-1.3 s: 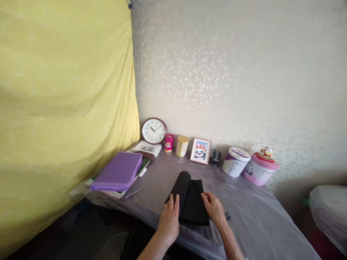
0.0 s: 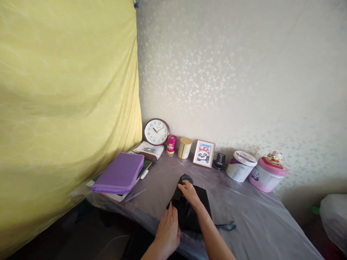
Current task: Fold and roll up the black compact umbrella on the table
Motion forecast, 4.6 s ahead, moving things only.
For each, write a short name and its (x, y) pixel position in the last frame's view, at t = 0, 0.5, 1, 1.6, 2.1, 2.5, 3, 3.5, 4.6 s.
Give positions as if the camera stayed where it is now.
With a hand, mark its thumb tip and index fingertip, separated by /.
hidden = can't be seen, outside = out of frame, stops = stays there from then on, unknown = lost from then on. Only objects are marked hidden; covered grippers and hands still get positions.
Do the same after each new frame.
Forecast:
left hand: (173, 229)/(175, 206) (185, 218)/(186, 206) (181, 217)/(183, 203) (178, 220)/(181, 203) (177, 219)/(182, 201) (180, 218)/(181, 200) (178, 231)/(178, 200) (172, 234)/(176, 202) (184, 219)/(185, 205)
right hand: (179, 184)/(178, 184) (174, 192)/(170, 196) (175, 194)/(170, 196) (180, 187)/(176, 187) (185, 176)/(182, 176) (211, 194)/(208, 196) (202, 200)/(201, 203) (185, 186)/(185, 188) (174, 191)/(171, 198)

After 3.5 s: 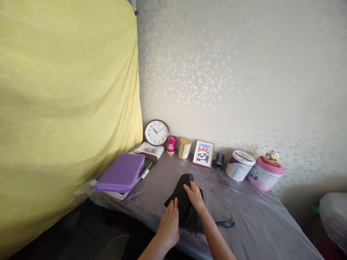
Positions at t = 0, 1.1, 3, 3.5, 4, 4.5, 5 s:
left hand: (172, 231)/(176, 200) (183, 216)/(185, 203) (179, 217)/(180, 199) (172, 227)/(179, 198) (173, 227)/(176, 201) (172, 220)/(171, 203) (180, 216)/(183, 202)
right hand: (185, 184)/(185, 186) (174, 190)/(171, 196) (204, 197)/(201, 201) (196, 193)/(194, 194) (181, 184)/(181, 182) (175, 187)/(173, 190) (173, 192)/(170, 197)

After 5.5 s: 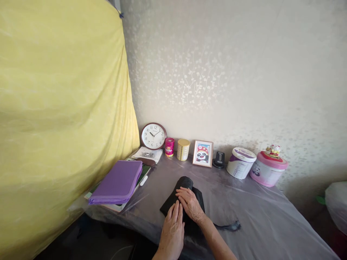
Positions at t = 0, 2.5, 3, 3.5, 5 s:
black compact umbrella: (183, 204) (199, 208) (194, 206) (195, 210) (193, 209)
left hand: (181, 222)/(182, 205) (183, 229)/(176, 196) (184, 230)/(174, 202) (182, 234)/(178, 203) (182, 238)/(179, 206)

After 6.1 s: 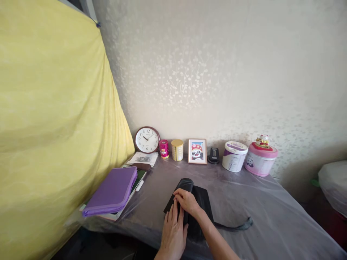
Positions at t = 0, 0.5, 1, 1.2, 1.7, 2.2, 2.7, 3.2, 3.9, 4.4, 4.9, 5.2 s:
left hand: (182, 221)/(183, 205) (180, 225)/(179, 207) (178, 225)/(178, 206) (178, 225)/(178, 206) (178, 224)/(178, 206) (178, 224)/(177, 206) (176, 224)/(177, 217) (173, 223)/(170, 211) (180, 224)/(183, 210) (180, 224)/(178, 206) stops
right hand: (178, 195)/(173, 196) (177, 194)/(173, 197) (183, 179)/(181, 179) (196, 180)/(196, 177) (205, 198)/(203, 200) (197, 198)/(197, 194) (179, 192)/(179, 190) (175, 195)/(175, 191) (176, 200)/(171, 200) (179, 183)/(175, 185) (206, 187)/(203, 187) (203, 195)/(201, 197)

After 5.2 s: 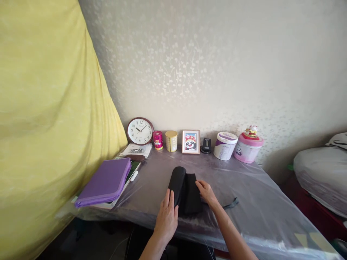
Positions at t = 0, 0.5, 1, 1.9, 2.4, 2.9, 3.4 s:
right hand: (196, 182)/(194, 183) (186, 182)/(186, 178) (175, 179)/(178, 173) (170, 182)/(167, 180) (174, 181)/(169, 179) (182, 171)/(185, 166) (181, 172)/(184, 169)

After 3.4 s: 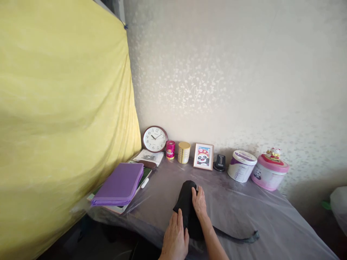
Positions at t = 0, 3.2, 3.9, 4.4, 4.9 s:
black compact umbrella: (188, 207) (197, 211) (199, 215) (197, 217) (198, 220)
right hand: (192, 188)/(195, 185) (204, 199)/(201, 194) (203, 201)/(200, 199) (201, 203)/(197, 200) (204, 203)/(196, 205)

